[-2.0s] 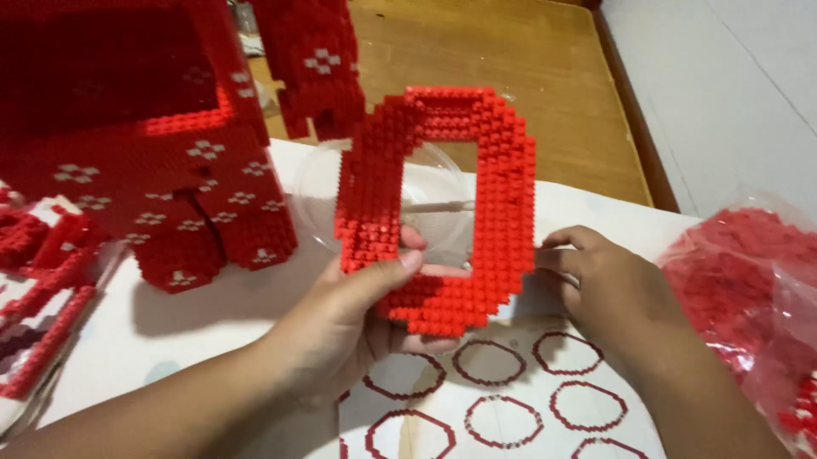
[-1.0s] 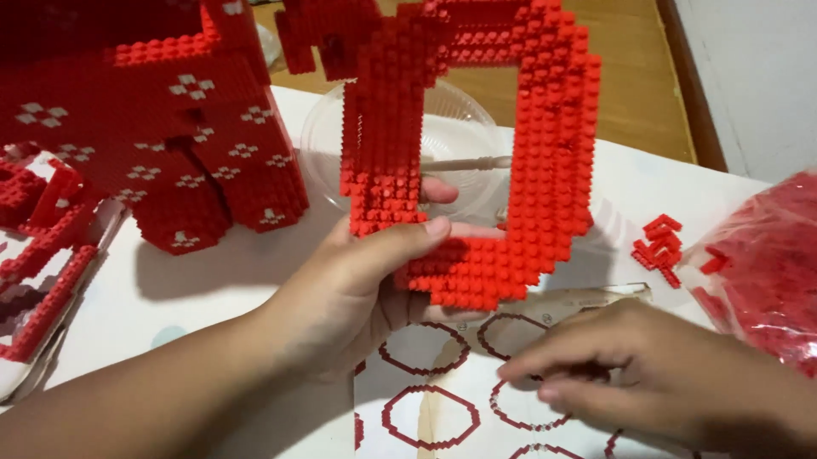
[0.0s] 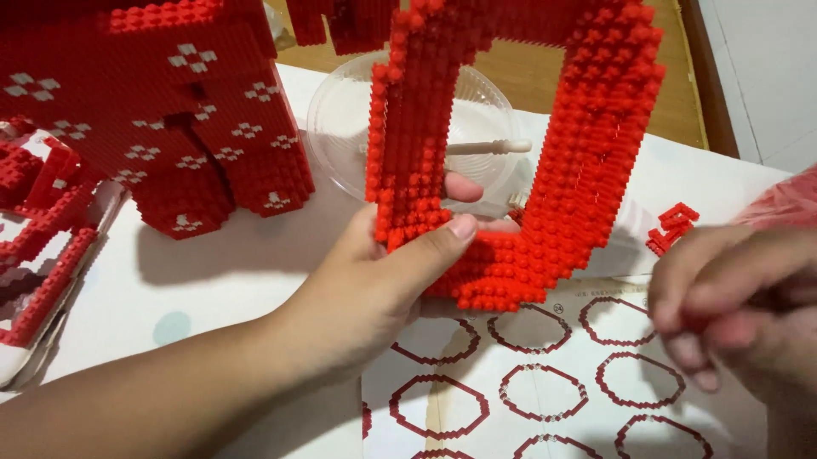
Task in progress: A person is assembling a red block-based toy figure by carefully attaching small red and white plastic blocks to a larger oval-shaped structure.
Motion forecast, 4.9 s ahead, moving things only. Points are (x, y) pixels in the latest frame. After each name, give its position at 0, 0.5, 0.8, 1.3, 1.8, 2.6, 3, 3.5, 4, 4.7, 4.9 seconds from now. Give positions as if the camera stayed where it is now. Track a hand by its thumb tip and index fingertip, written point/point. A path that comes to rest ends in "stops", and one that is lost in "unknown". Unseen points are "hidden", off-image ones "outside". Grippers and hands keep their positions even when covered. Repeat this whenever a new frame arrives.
red oval block structure: (587, 153) (554, 136) (562, 133) (566, 135) (570, 136) (570, 132) (555, 120) (579, 100) (578, 119) (580, 140) (585, 139)
small red block: (696, 321) (621, 318) (588, 316) (545, 314) (560, 313) (560, 313) (560, 313) hidden hidden (545, 326) (593, 322)
left hand: (456, 221)/(468, 197) (429, 186)/(449, 173) (426, 175)/(458, 171) (430, 177)/(460, 170) (431, 180)/(461, 173) (431, 183)/(457, 174) (418, 177)/(451, 163) (366, 158)/(447, 157) (398, 155)/(457, 154) (481, 244)/(468, 165) (480, 249)/(476, 165)
right hand: (705, 337)/(678, 314) (523, 384)/(487, 364) (498, 372)/(469, 344) (541, 352)/(540, 330) (536, 391)/(493, 349) (560, 377)/(586, 325) (557, 365)/(602, 330) (576, 344)/(588, 342) (535, 347)/(518, 331) (567, 347)/(548, 319) (598, 349)/(612, 339)

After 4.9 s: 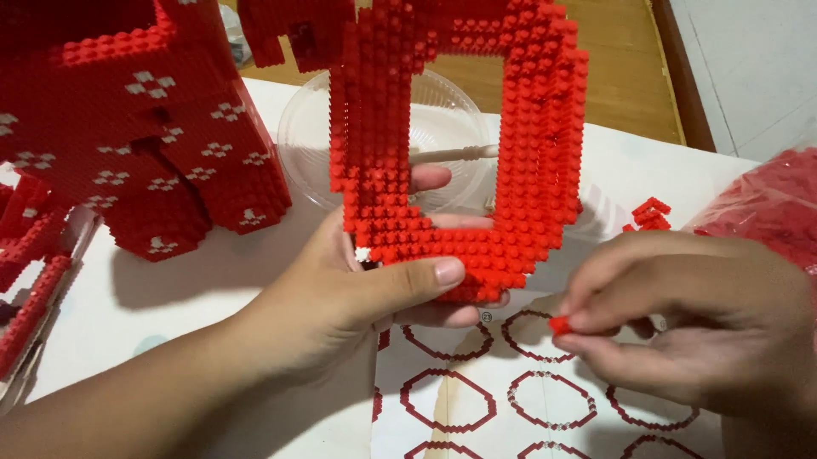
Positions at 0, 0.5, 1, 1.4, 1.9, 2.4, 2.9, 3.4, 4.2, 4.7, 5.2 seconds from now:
red oval block structure: (541, 147) (550, 158) (562, 187) (583, 205) (587, 199) (587, 214) (586, 248) (576, 257) (608, 256) (603, 260) (600, 260)
small red block: (559, 325) (536, 284) (524, 302) (503, 328) (516, 318) (499, 314) (502, 317) (487, 324) stops
left hand: (443, 261)/(443, 175) (442, 269)/(444, 188) (440, 284)/(444, 192) (445, 305)/(452, 195) (455, 287)/(468, 199) (446, 272)/(473, 195) (431, 239)/(469, 212) (442, 251)/(473, 226) (442, 262)/(476, 230) stops
right hand: (570, 349)/(582, 339) (544, 344)/(533, 305) (538, 339)/(539, 303) (539, 358)/(532, 327) (545, 356)/(543, 323) (520, 352)/(527, 326) (531, 361)/(524, 323) (503, 348)/(515, 336) (500, 362)/(498, 331) (504, 354)/(502, 329) (507, 363)/(508, 335)

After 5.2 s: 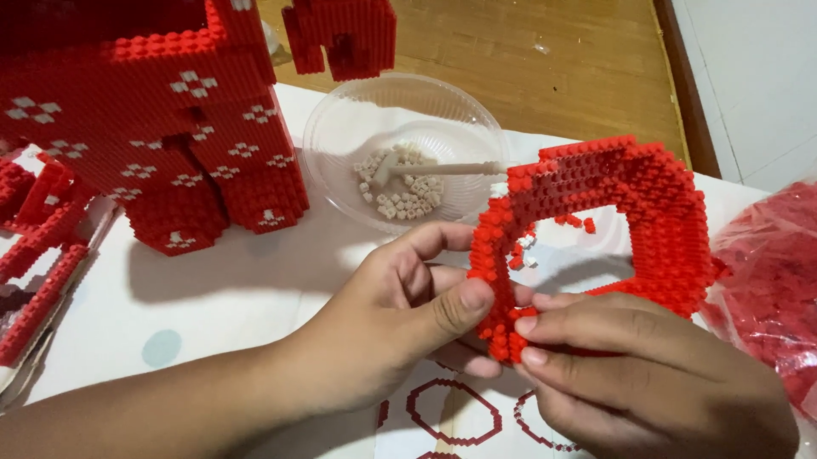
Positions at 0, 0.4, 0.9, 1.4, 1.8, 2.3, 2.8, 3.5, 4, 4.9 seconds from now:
red oval block structure: (632, 286) (612, 270) (594, 264) (583, 243) (581, 240) (588, 230) (621, 218) (621, 225) (618, 233) (605, 229)
small red block: (517, 342) (527, 323) (549, 316) (533, 349) (524, 369) (526, 368) (517, 347) (572, 364) (544, 337) (546, 334)
left hand: (477, 283)/(503, 249) (465, 262)/(496, 238) (464, 246)/(482, 222) (453, 239)/(459, 189) (441, 242)/(460, 187) (444, 228)/(465, 191) (431, 219)/(475, 205) (472, 247)/(494, 200) (489, 303)/(502, 229) (478, 278)/(507, 235)
right hand: (533, 382)/(537, 355) (554, 383)/(539, 340) (556, 346)/(569, 320) (547, 403)/(528, 381) (532, 383)/(526, 349) (540, 396)/(521, 368) (510, 383)/(468, 318) (565, 365)/(578, 342) (555, 365)/(553, 336) (547, 359)/(549, 334)

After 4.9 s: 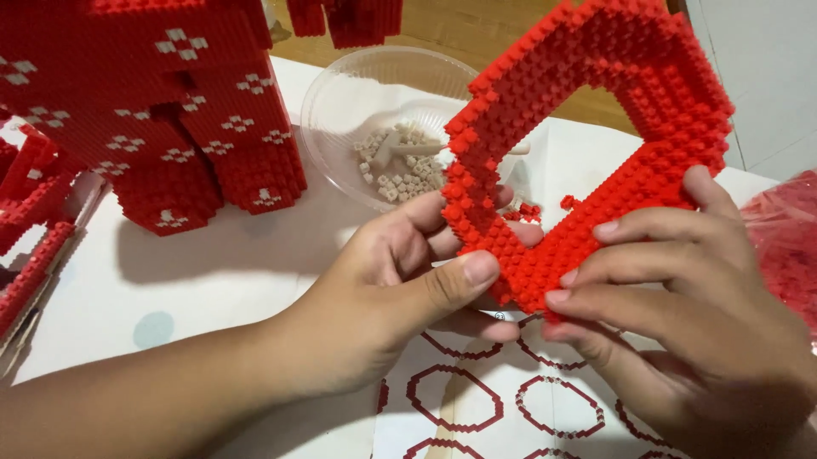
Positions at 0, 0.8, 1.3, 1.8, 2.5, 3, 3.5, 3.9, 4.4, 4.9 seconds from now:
red oval block structure: (619, 204) (618, 224) (612, 230) (612, 237) (628, 241) (627, 248) (610, 249) (641, 232) (615, 252) (658, 242)
small red block: (551, 315) (546, 329) (541, 327) (542, 332) (546, 337) (546, 343) (540, 335) (545, 329) (544, 353) (552, 345)
left hand: (485, 253)/(514, 211) (505, 275)/(525, 225) (492, 269)/(527, 227) (491, 263)/(527, 225) (502, 271)/(533, 234) (502, 276)/(529, 231) (503, 274)/(524, 227) (500, 255)/(533, 225) (508, 295)/(527, 237) (502, 266)/(533, 240)
right hand: (551, 340)/(555, 314) (553, 353)/(555, 325) (548, 357)/(546, 316) (548, 353)/(545, 313) (559, 354)/(554, 314) (556, 364)/(555, 323) (551, 352)/(542, 314) (551, 357)/(553, 311) (556, 381)/(561, 345) (547, 364)/(556, 324)

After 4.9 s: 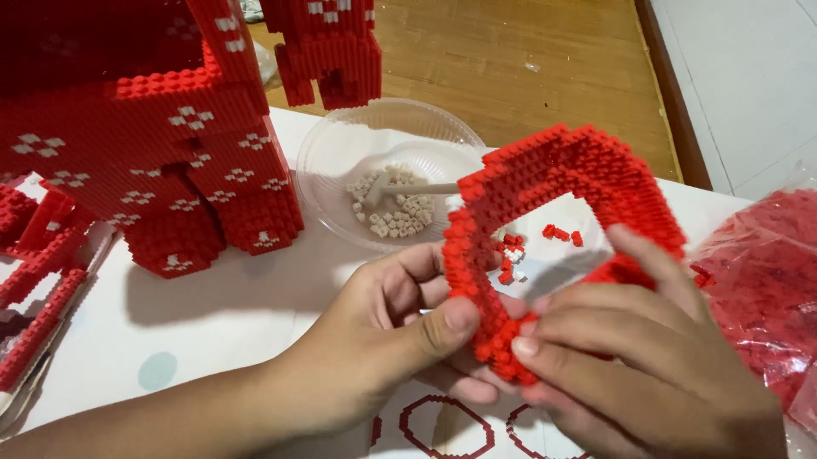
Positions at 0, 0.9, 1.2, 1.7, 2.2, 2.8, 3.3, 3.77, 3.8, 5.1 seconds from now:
red oval block structure: (606, 274) (584, 277) (563, 287) (542, 300) (531, 304) (538, 317) (519, 328) (510, 320) (510, 320) (603, 380)
left hand: (467, 301)/(503, 274) (501, 384)/(516, 325) (495, 399)/(506, 332) (491, 398)/(497, 334) (491, 407)/(491, 338) (497, 424)/(507, 338) (506, 457)/(498, 361) (515, 445)/(494, 361) (514, 445)/(494, 362) (483, 418)/(477, 314)
right hand: (521, 390)/(525, 352) (537, 374)/(570, 336) (533, 382)/(546, 332) (517, 391)/(540, 346) (513, 385)/(535, 344) (555, 409)/(576, 348) (563, 437)/(566, 364) (567, 442)/(551, 376) (569, 443)/(553, 377) (591, 373)/(584, 333)

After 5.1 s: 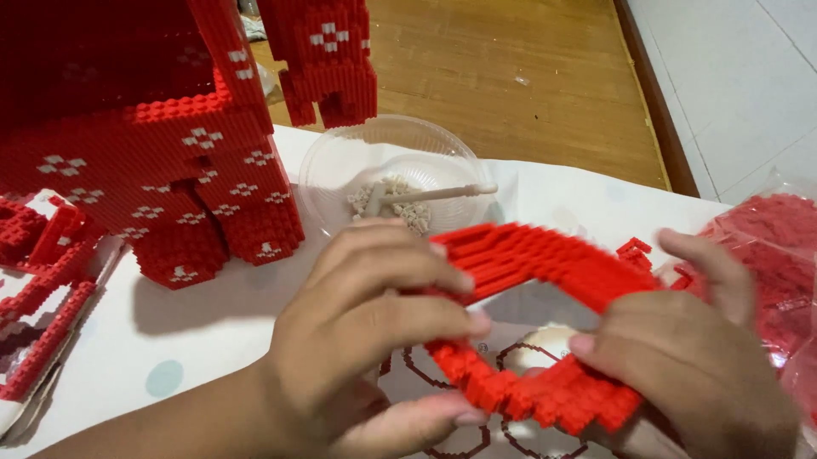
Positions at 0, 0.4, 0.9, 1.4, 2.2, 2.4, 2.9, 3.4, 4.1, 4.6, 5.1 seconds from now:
red oval block structure: (587, 376) (578, 404) (599, 311) (573, 307) (566, 301) (561, 289) (553, 255) (554, 254) (524, 221) (523, 231) (539, 235)
left hand: (477, 412)/(469, 316) (468, 404)/(478, 305) (435, 299)/(428, 189) (440, 298)/(434, 210) (445, 312)/(435, 203) (442, 300)/(420, 189) (439, 282)/(420, 177) (433, 294)/(418, 179) (414, 250)/(411, 192) (426, 255)/(420, 199) (410, 253)/(429, 208)
right hand: (580, 374)/(572, 336) (621, 393)/(609, 353) (587, 331)/(569, 307) (563, 320)/(555, 294) (671, 218)/(588, 214) (706, 220)/(592, 212) (689, 208)/(605, 194) (687, 211)/(596, 215) (546, 339)/(545, 358) (530, 413)/(504, 419) (566, 310)/(532, 255)

